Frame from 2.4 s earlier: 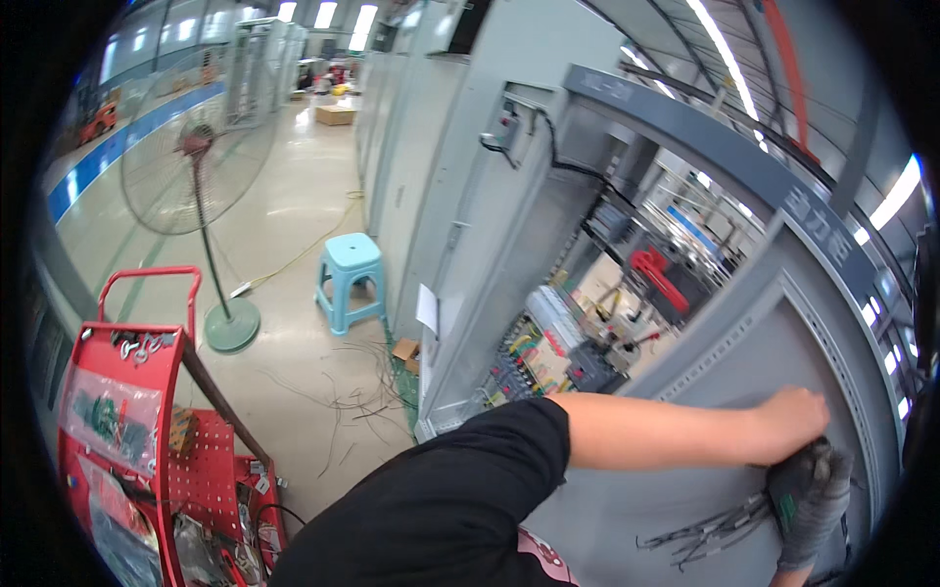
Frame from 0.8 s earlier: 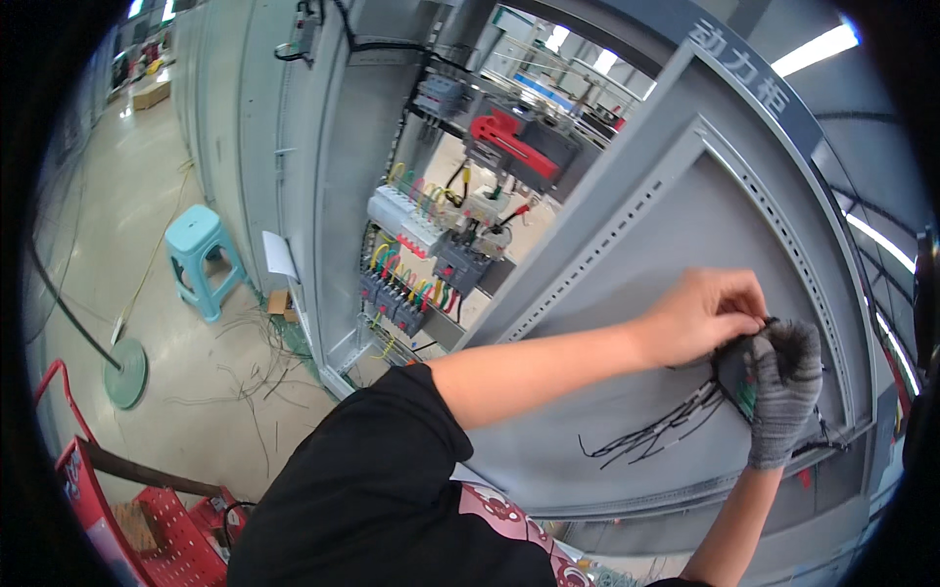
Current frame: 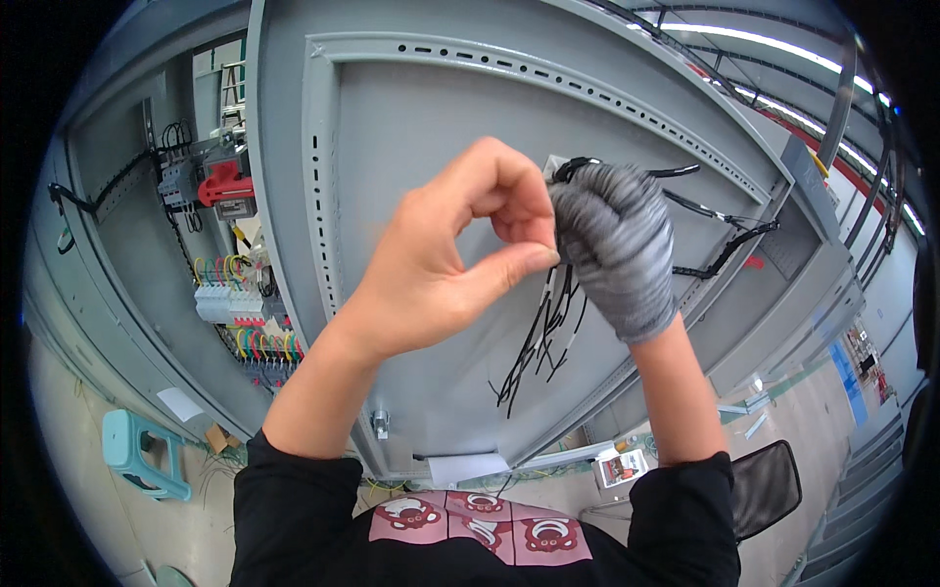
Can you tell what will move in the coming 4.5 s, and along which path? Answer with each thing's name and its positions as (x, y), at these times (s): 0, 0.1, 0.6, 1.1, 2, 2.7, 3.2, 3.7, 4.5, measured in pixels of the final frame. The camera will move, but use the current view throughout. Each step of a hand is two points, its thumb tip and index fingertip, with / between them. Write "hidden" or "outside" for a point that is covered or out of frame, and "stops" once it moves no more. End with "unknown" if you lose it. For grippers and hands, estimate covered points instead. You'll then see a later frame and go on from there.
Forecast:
left hand: (543, 260)/(531, 210) (542, 217)/(529, 181) (552, 187)/(560, 165) (481, 183)/(491, 145) (533, 183)/(541, 163) (546, 189)/(574, 164) (542, 178)/(558, 173) (558, 164)/(565, 152) (585, 167)/(588, 157)
right hand: (562, 216)/(556, 192) (572, 224)/(569, 209) (593, 218)/(604, 209) (525, 196)/(525, 181) (515, 213)/(507, 202) (643, 229)/(665, 195) (638, 191)/(637, 175) (637, 188)/(637, 166) (656, 210)/(659, 189)

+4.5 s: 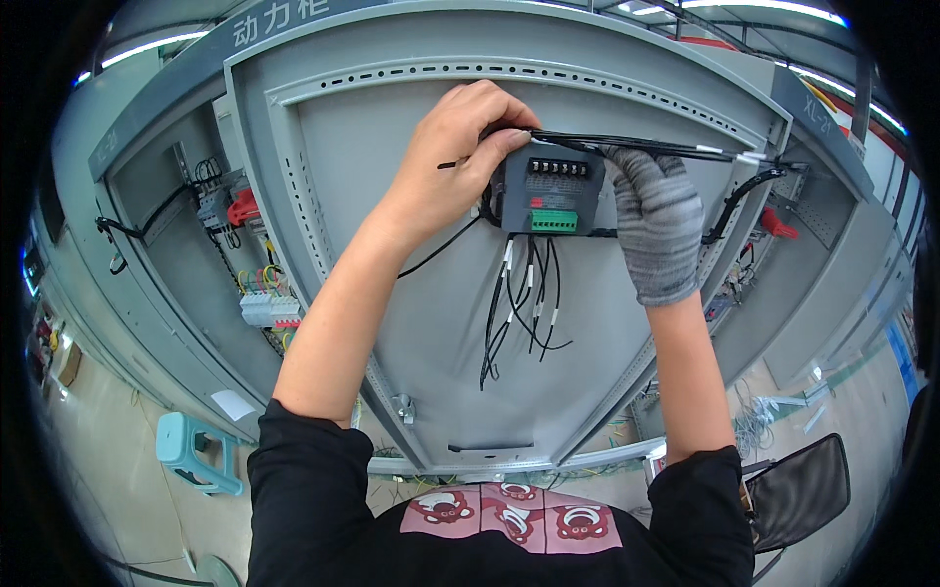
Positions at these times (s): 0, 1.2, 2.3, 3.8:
bundle of black wires with white labels: (639, 144) (606, 230) (608, 242) (600, 238)
left hand: (516, 137)/(520, 127) (641, 257)/(635, 259) (629, 264)/(632, 267) (643, 276)/(634, 250)
right hand: (618, 168)/(612, 145) (652, 300)/(664, 282) (663, 316)/(664, 297) (667, 298)/(659, 292)

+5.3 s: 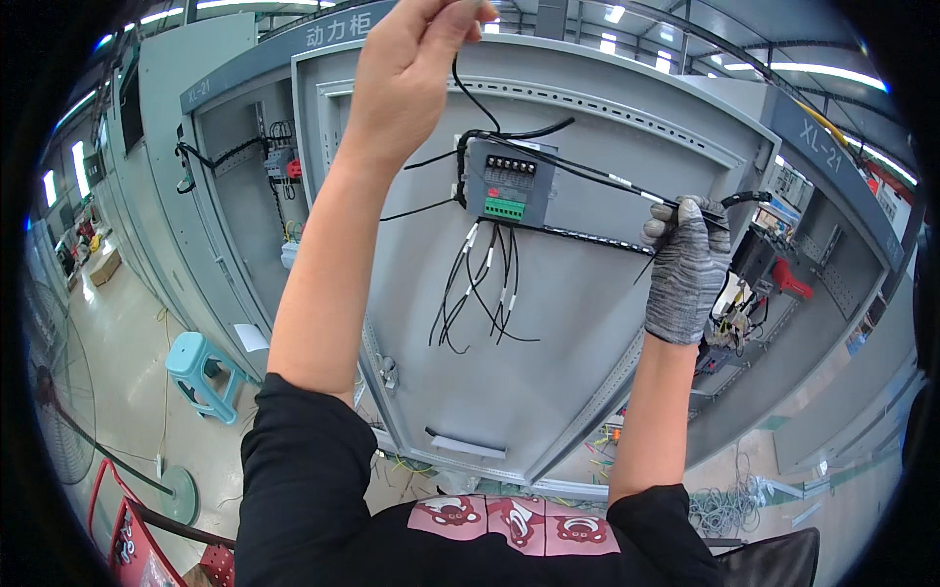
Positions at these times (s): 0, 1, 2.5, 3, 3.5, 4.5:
bundle of black wires with white labels: (587, 172) (576, 182) (589, 197) (574, 180) (538, 140) (572, 144)
left hand: (465, 9)/(481, 24) (537, 167)/(531, 161) (498, 161)/(489, 151) (488, 157)/(485, 150) (487, 153)/(491, 149) (467, 124)/(477, 110)
right hand: (690, 203)/(686, 194) (601, 182)/(588, 109) (669, 174)/(662, 151) (512, 174)/(513, 148) (519, 146)/(518, 128) (528, 136)/(527, 126)

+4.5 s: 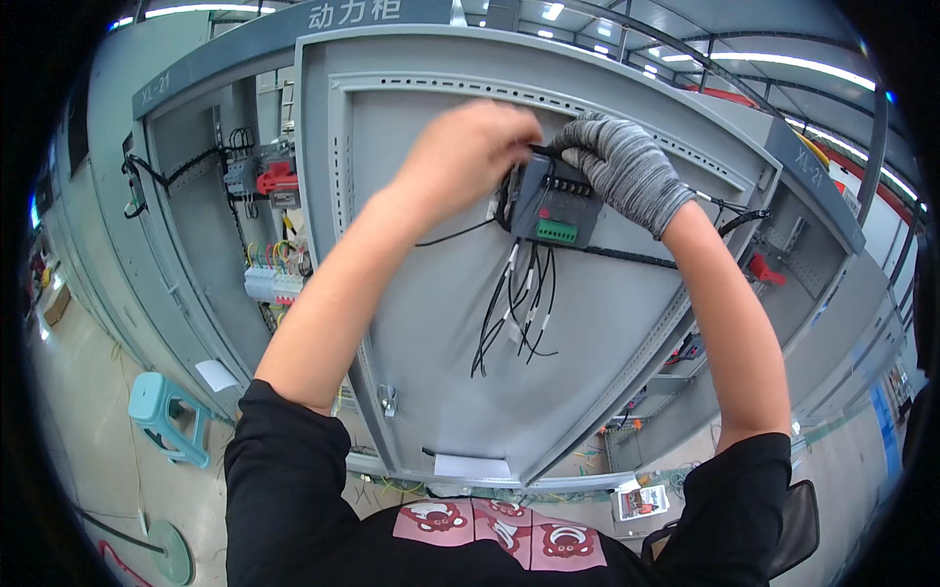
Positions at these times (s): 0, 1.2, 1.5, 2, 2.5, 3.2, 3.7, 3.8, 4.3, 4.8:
bundle of black wires with white labels: (624, 169) (625, 157) (642, 160) (643, 181) (603, 173) (657, 204) (640, 200) (636, 203) (622, 187) hidden
left hand: (522, 139)/(533, 125) (550, 148)/(551, 144) (551, 149)/(551, 144) (549, 155)/(557, 144) (553, 158)/(563, 150) (557, 154)/(565, 150) (543, 154)/(552, 150) (542, 155)/(550, 151) (478, 237)/(488, 196) (745, 503)/(767, 488)
right hand: (570, 155)/(565, 143) (585, 183)/(598, 161) (581, 173)/(590, 155) (582, 136)/(588, 130) (595, 158)/(596, 140) (587, 200)/(592, 188) (666, 268)/(664, 247) (691, 257)/(678, 235) (615, 303)/(597, 294) (560, 539)/(559, 537)

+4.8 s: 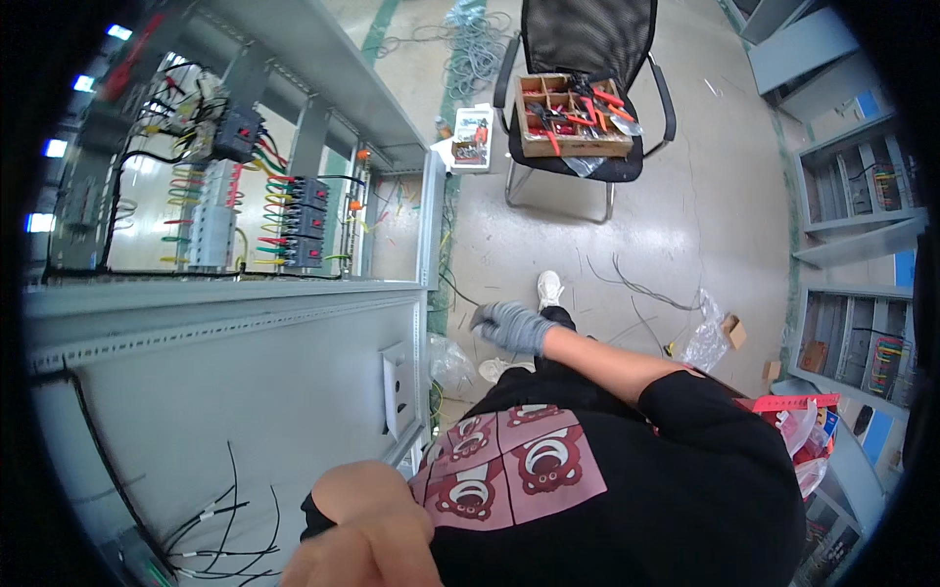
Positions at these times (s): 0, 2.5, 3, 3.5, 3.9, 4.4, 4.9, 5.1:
crumpled clear plastic bag: hidden (804, 479) (804, 479) (804, 479) (804, 479) (804, 479) (782, 509) (780, 514)

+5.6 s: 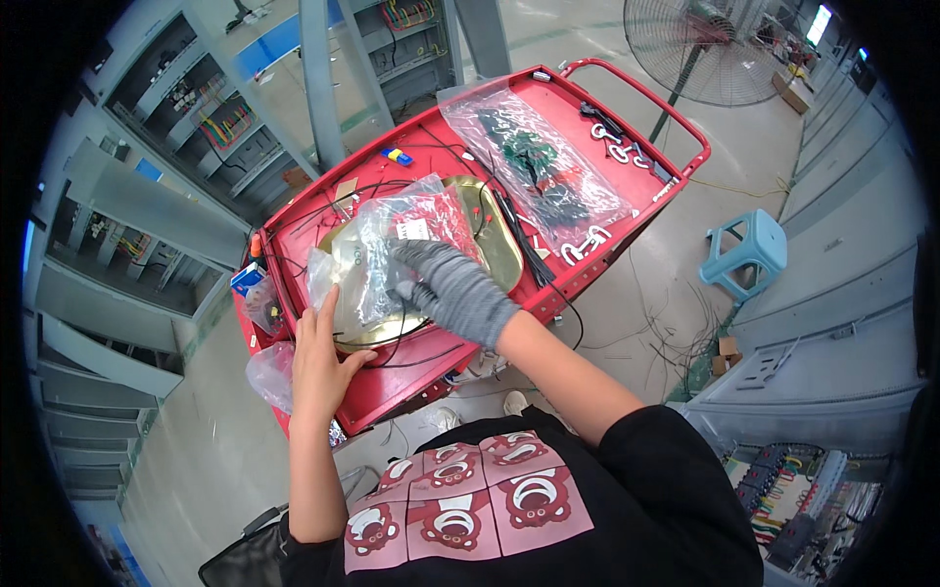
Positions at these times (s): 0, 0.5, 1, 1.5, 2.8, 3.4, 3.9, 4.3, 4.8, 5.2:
pair of black cable ties: hidden hidden hidden hidden (554, 36) (176, 494) (225, 420) (289, 357) (250, 495) (305, 559)
clear bag of dark terminals: (385, 264) (401, 281) stops
crumpled clear plastic bag: (323, 279) (311, 286) (307, 299) stops
long loose black wire: (558, 291) (540, 278) (596, 161) (552, 161) (543, 180) (543, 180) (543, 180) (543, 180) hidden hidden
left hand: (365, 362)/(332, 291) (360, 362)/(323, 300) (345, 364)/(307, 307) (318, 368)/(274, 330) (328, 392)/(304, 362) (172, 486)/(184, 487) (219, 414)/(228, 411) (240, 399)/(259, 381) (214, 492)/(215, 468) (306, 562)/(316, 548)
right hand: (408, 287)/(401, 253) (520, 261)/(533, 261) (601, 172)/(597, 178) (551, 181)/(565, 179) (582, 94)/(574, 82) (379, 428)/(372, 424) (352, 395)/(352, 389) (319, 403)/(310, 394) (327, 494)/(323, 490) (281, 550)/(282, 546)

